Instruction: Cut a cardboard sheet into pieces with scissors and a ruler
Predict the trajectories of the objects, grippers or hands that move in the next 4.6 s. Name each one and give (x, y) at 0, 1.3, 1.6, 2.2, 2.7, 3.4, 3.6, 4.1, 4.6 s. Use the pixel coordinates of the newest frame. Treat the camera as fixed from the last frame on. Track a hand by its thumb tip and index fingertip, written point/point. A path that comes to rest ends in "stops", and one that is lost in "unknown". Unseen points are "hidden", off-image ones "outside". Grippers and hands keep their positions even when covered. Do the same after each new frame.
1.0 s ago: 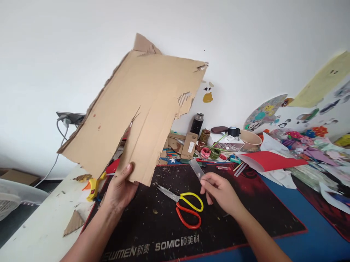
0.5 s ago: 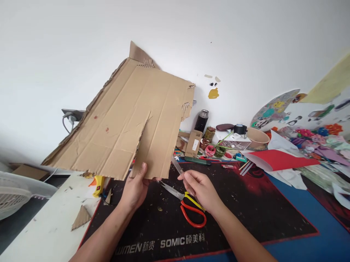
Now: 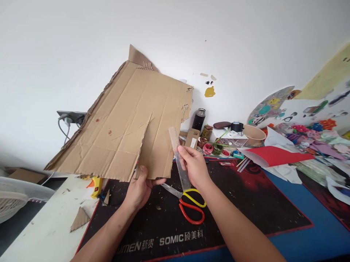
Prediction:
large brown cardboard sheet: (131, 122) (125, 124) (124, 123) (123, 128) (122, 129) (135, 123) (138, 121) (169, 140) (172, 129)
metal ruler: (180, 160) (165, 149) (164, 149) (163, 151) (163, 151) (213, 197) (231, 199) stops
left hand: (147, 164)/(148, 153) (143, 164)/(155, 152) (144, 164)/(155, 153) (145, 165)/(151, 152) (148, 166)/(153, 154) unknown
right hand: (178, 146)/(175, 153) (163, 141)/(165, 148) (163, 142)/(165, 149) (161, 142)/(165, 150) (161, 143)/(166, 151) (207, 182)/(217, 190) (222, 186)/(228, 191) (221, 159)/(211, 168) (199, 161)/(193, 171)

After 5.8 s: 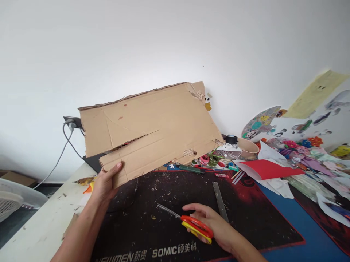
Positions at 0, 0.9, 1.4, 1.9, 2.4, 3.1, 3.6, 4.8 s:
large brown cardboard sheet: (153, 128) (154, 132) (155, 132) (159, 138) (159, 139) (157, 140) (157, 141) (154, 138)
scissors with red and yellow handles: (188, 222) (178, 215) (182, 207) (184, 194) (186, 194) (188, 196) stops
left hand: (126, 164)/(120, 159) (126, 163)/(121, 159) (126, 164)/(121, 159) (129, 166)/(125, 161) (131, 166)/(126, 162) (131, 167)/(126, 162) (132, 166)/(127, 161) (132, 167)/(125, 164)
right hand: (188, 217)/(183, 210) (178, 217)/(166, 209) (178, 206)/(170, 201) (177, 189)/(173, 184) (178, 190)/(174, 186) (180, 190)/(176, 188) (177, 188)/(177, 192) (179, 191)/(176, 186)

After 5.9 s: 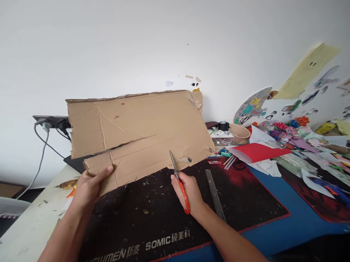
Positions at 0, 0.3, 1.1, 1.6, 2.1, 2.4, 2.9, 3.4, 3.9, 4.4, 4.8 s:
large brown cardboard sheet: (142, 135) (141, 137) (141, 137) (140, 138) (140, 135) (140, 139) (137, 133) (133, 126) (139, 137) (124, 147) (138, 148)
scissors with red and yellow handles: (179, 183) (178, 186) (182, 185) (181, 186) (183, 180) (181, 180) (176, 181) (171, 181) (174, 187) (171, 192) (168, 191)
left hand: (118, 166)/(113, 163) (116, 166)/(112, 164) (118, 167)/(114, 166) (118, 168)/(114, 168) (121, 169)/(118, 165) (121, 168)/(116, 167) (102, 172)/(111, 165) (148, 157)/(144, 155) (147, 165)/(144, 164) (144, 176)/(142, 173) (141, 172)/(137, 164)
right hand: (171, 175)/(177, 187) (169, 179)/(173, 189) (170, 180)/(169, 180) (168, 188)/(169, 181) (172, 173)/(170, 178) (170, 173)/(172, 184) unknown

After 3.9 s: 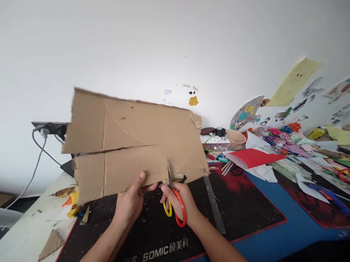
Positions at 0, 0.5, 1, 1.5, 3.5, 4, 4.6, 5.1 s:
large brown cardboard sheet: (138, 144) (122, 154) (136, 155) (135, 152) (135, 156) (132, 154) (139, 159) (133, 164)
scissors with red and yellow handles: (172, 194) (169, 199) (166, 198) (166, 199) (169, 199) (169, 195) (169, 198) (166, 198)
left hand: (146, 172)/(143, 171) (143, 184)/(140, 180) (140, 179)/(135, 171) (141, 180)/(139, 177) (144, 187)/(143, 184) (139, 187)/(138, 186) (141, 191)/(140, 188) (140, 193)/(138, 185)
right hand: (161, 185)/(159, 193) (156, 192)/(159, 204) (155, 190)/(158, 202) (157, 190)/(158, 203) (162, 188)/(162, 201) (160, 187)/(160, 199) (157, 190)/(161, 201) (156, 187)/(161, 200)

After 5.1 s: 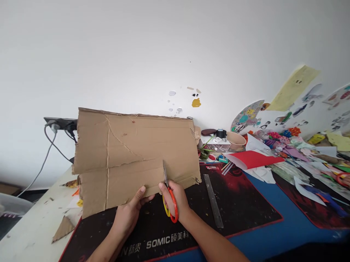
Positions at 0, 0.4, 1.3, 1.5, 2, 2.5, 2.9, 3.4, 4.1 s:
large brown cardboard sheet: (139, 159) (140, 157) (135, 154) (141, 153) (147, 161) (149, 160) (149, 162) (151, 161) (139, 141)
left hand: (146, 185)/(143, 179) (147, 184)/(145, 183) (144, 187)/(140, 182) (146, 186)/(144, 182) (149, 191)/(145, 186) (149, 191)/(146, 185) (149, 190)/(142, 179) (149, 191)/(144, 188) (137, 182)/(132, 176)

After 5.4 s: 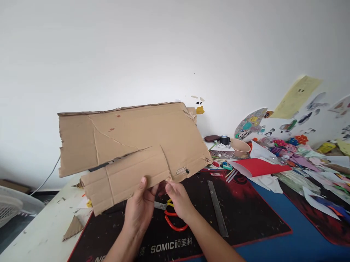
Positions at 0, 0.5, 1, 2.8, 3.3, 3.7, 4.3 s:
large brown cardboard sheet: (137, 149) (153, 152) (153, 184) (130, 173) (140, 179) (142, 179) (148, 184)
left hand: (148, 176)/(147, 178) (160, 232)/(159, 205) (108, 160)/(106, 152) (111, 164)/(108, 159) (121, 162)/(116, 161) (122, 165)/(117, 164) (133, 166)/(129, 166)
right hand: (165, 184)/(152, 185) (175, 169)/(171, 164) (183, 188)/(176, 189) (167, 179)/(166, 183) (178, 180)/(176, 182) (179, 174)/(175, 167) (171, 173)/(175, 175)

